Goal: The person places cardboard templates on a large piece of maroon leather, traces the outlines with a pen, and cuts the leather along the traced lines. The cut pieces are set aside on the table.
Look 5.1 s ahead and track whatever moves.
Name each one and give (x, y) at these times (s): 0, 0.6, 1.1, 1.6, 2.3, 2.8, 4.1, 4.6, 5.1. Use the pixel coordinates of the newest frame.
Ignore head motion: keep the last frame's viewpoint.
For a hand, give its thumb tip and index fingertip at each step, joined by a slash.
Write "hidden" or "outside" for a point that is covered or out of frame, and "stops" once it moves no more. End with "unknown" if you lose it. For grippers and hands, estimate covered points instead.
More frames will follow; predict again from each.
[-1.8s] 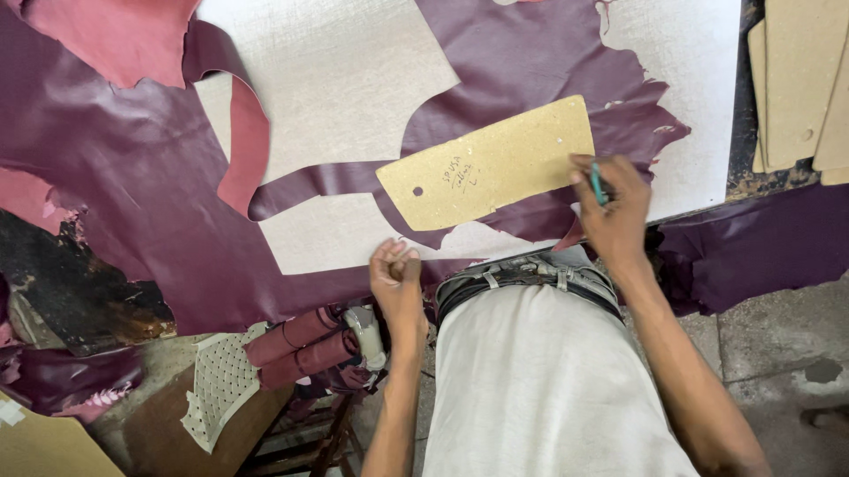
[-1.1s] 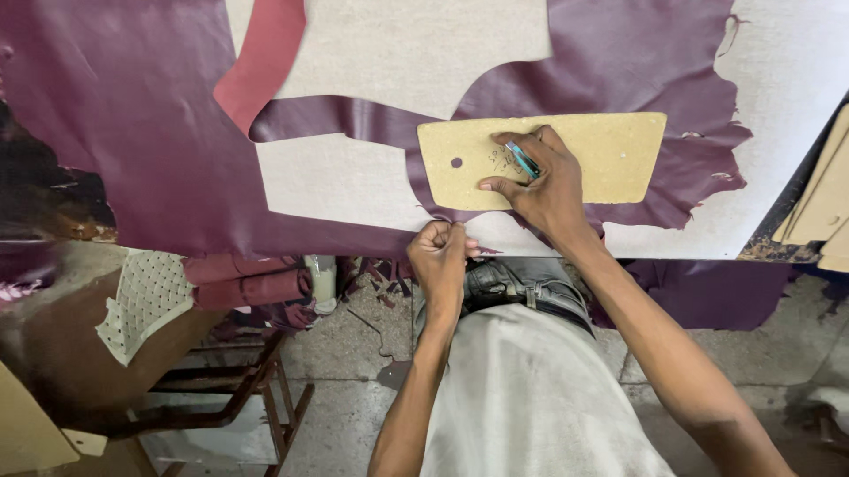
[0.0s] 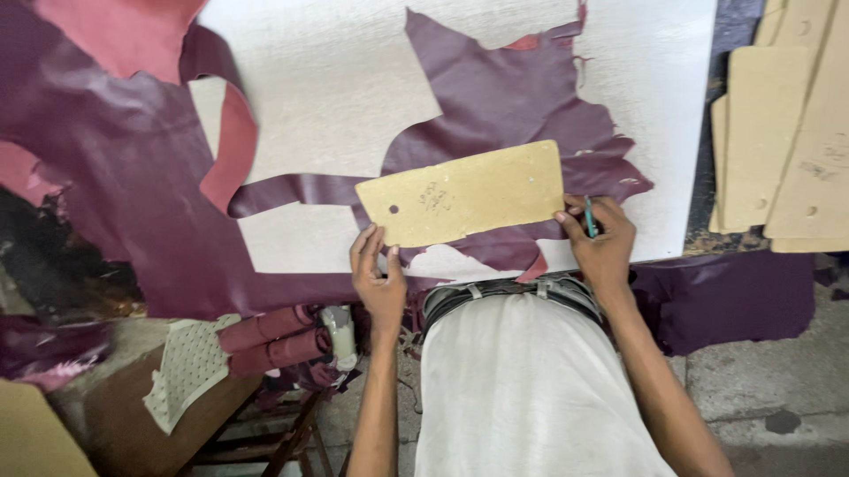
teal-handled cutting knife: (589, 217) (599, 212) (405, 176) (473, 171) (593, 142) (590, 181) (610, 266) (401, 234) (373, 194)
wide cardboard template: (462, 195) (471, 193) (495, 190) (502, 191) (468, 197) (463, 204) (463, 190) (476, 180) (492, 186)
left hand: (393, 249)/(383, 228) (401, 250)/(391, 225) (488, 259)/(461, 206) (492, 258)/(467, 223) (478, 236)/(471, 181) (474, 251)/(463, 191) (453, 220)/(410, 183) (439, 184)/(413, 162) (467, 195)/(446, 178)
right hand: (558, 219)/(566, 200) (567, 215)/(580, 215) (438, 194)/(400, 167) (422, 207)/(398, 174) (613, 160)/(597, 138) (588, 181)/(594, 162) (619, 286)/(615, 274) (410, 248)/(404, 228) (376, 206)/(378, 185)

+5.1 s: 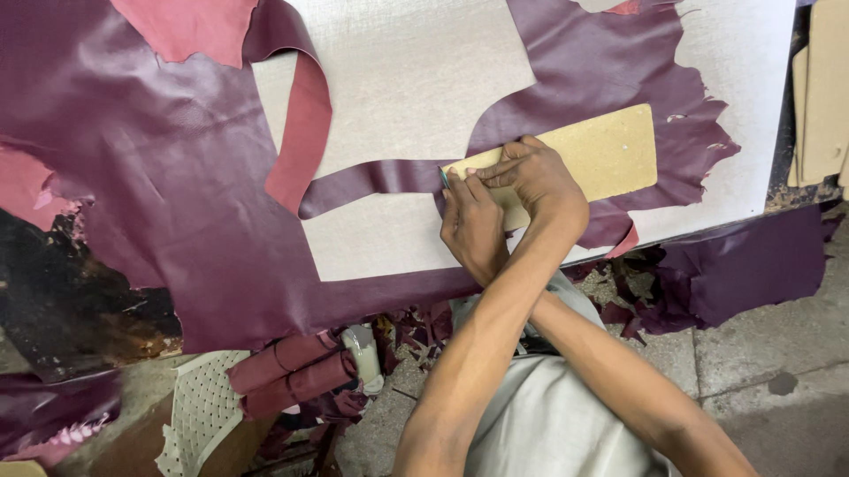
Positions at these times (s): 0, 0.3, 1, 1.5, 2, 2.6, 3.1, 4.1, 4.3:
teal-handled cutting knife: (444, 179) (482, 188) (565, 208) (623, 221) hidden hidden (649, 214) (676, 191) (693, 159)
wide cardboard template: (557, 164) (557, 167) (562, 164) (552, 170) (531, 176) (538, 169) (535, 168) (516, 191) (524, 186)
left hand: (528, 177)/(507, 161) (523, 183)/(505, 163) (536, 171)/(524, 160) (538, 180)/(521, 163) (511, 186)/(494, 165) (532, 204)/(510, 157) (531, 203)/(512, 140) (507, 202)/(497, 160) (504, 196)/(499, 155)
right hand: (450, 192)/(449, 169) (474, 240)/(473, 215) (504, 254)/(487, 228) (545, 248)/(538, 233) (665, 208)/(630, 184) (687, 199)/(657, 174) (665, 234)/(667, 217) (683, 199)/(675, 196) (702, 169)/(690, 166)

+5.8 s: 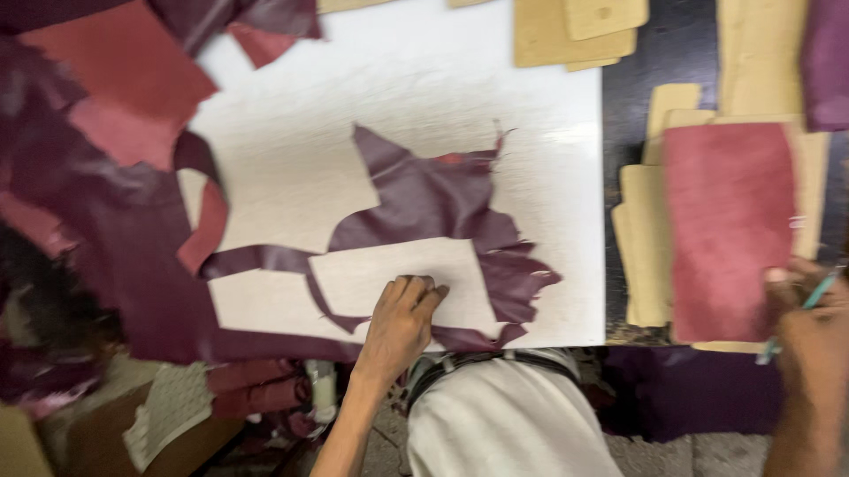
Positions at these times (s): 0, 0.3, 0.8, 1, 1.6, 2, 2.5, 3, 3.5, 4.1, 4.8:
teal-handled cutting knife: (812, 299) (642, 299) (406, 299) (472, 328) (612, 288) (607, 274) (560, 262) (536, 273) (531, 278) (543, 357) (545, 248)
wide cut leather panel: (730, 232) (737, 230) (750, 226) stops
jagged maroon leather offcut: (438, 201) (438, 201) (438, 201) (438, 201) (442, 199) (453, 246) (462, 290) (508, 273) (526, 286) (528, 364) (451, 279)
left hand: (426, 309)/(443, 289) (294, 316)/(303, 297) (281, 274)/(287, 257) (307, 261)/(313, 247) (392, 239)/(380, 231) (405, 294)/(394, 301) (431, 275)/(415, 243) (478, 230)/(462, 208) unknown

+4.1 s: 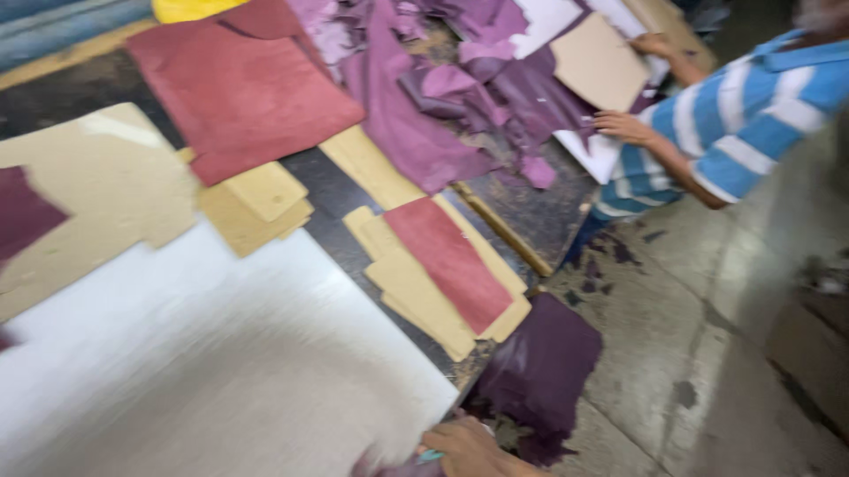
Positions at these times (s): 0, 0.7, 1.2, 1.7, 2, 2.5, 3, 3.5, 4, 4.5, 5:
teal-handled cutting knife: (430, 456) (353, 370) (359, 328) (315, 222) (322, 208) (427, 332) (357, 389) (340, 392) (353, 410) (358, 410) (233, 465)
narrow cardboard template: hidden hidden hidden (301, 234) (296, 228) (357, 310) (290, 441) (265, 453) (267, 461) (267, 463) (275, 449)
jagged maroon leather offcut: (405, 468) (268, 458) (235, 473) (237, 432) (213, 451) outside outside stops
left hand: (297, 439)/(285, 441) (266, 473)/(213, 455) (353, 441)/(324, 406) outside outside outside outside outside outside outside outside/(282, 464)
right hand: (446, 454)/(427, 449) (341, 394)/(352, 380) (350, 336)/(352, 329) (298, 240)/(306, 234) (301, 226)/(302, 217) (410, 317)/(403, 313) (335, 401)/(333, 402) (319, 406)/(329, 399) (336, 432)/(342, 422) (338, 428)/(353, 425) (266, 467)/(226, 453)

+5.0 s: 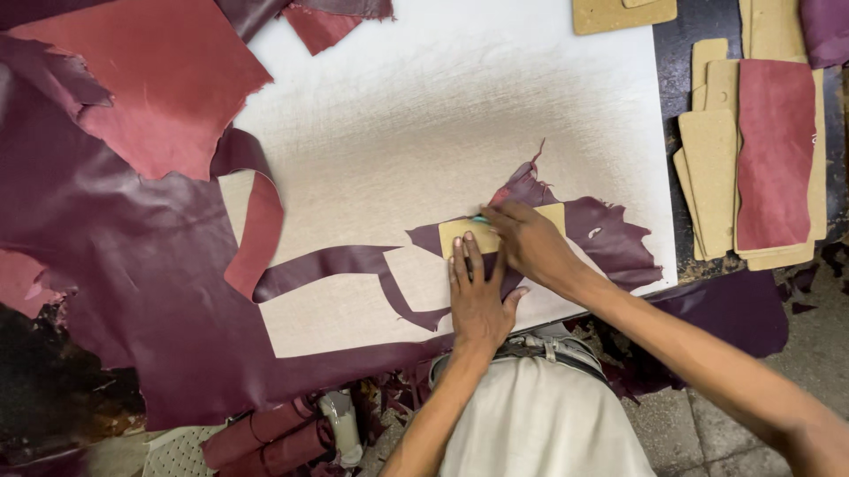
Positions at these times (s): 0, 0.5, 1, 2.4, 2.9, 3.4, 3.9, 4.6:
teal-handled cutting knife: (482, 219) (563, 220) (582, 251) (459, 262) (495, 273) (529, 283) (677, 241) (633, 260)
narrow cardboard template: (501, 229) (500, 238) (492, 240) (513, 236) (520, 238) (521, 235) (517, 232) (591, 262)
left hand: (528, 287)/(501, 243) (535, 289)/(507, 246) (528, 290)/(519, 230) (472, 231)/(533, 224) (499, 236)/(535, 228) (479, 230)/(539, 220) (482, 230)/(534, 217) (586, 273)/(576, 255)
right hand: (504, 236)/(482, 206) (509, 238)/(490, 214) (578, 253)/(573, 230) (460, 265)/(461, 242) (448, 271)/(449, 255) (482, 288)/(456, 259) (611, 252)/(579, 229) (635, 240)/(597, 229)

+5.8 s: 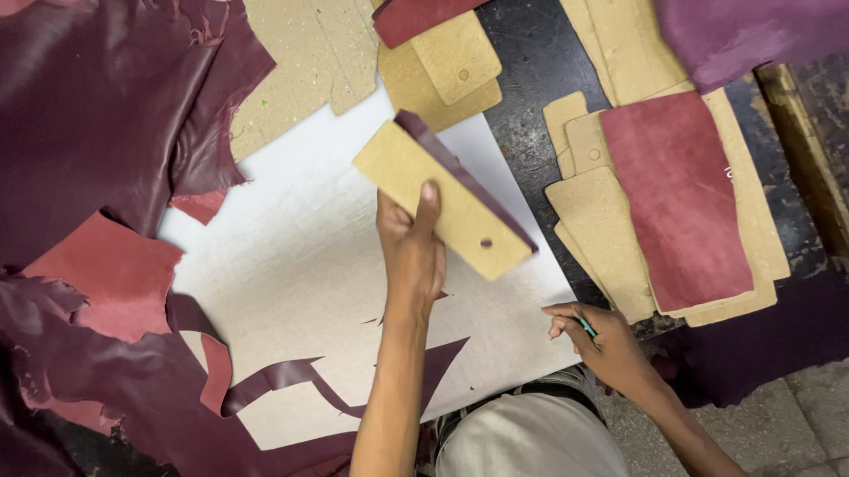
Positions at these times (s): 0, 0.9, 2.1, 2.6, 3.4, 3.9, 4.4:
teal-handled cutting knife: (586, 327) (600, 362) (549, 300) (564, 282) (551, 222) (529, 179) (519, 185)
narrow cardboard template: (443, 200) (439, 174) (439, 174) (439, 174) (439, 174) (436, 169) (427, 182)
narrow cut leather piece: (467, 179) (441, 164) stops
large maroon leather hide: (93, 351) (93, 351) (54, 440) (83, 434) (86, 441) (133, 411) (131, 409)
left hand: (434, 187)/(422, 162) (424, 396)/(425, 381) (270, 362)/(270, 345) (327, 344)/(300, 309) (548, 347)/(539, 289) (431, 326)/(412, 295) (411, 330)/(408, 316)
right hand: (561, 323)/(549, 314) (595, 366)/(596, 354) (519, 306)/(526, 305) (539, 280)/(550, 284) (527, 234)/(546, 217) (497, 198)/(520, 151) (491, 187)/(501, 180)

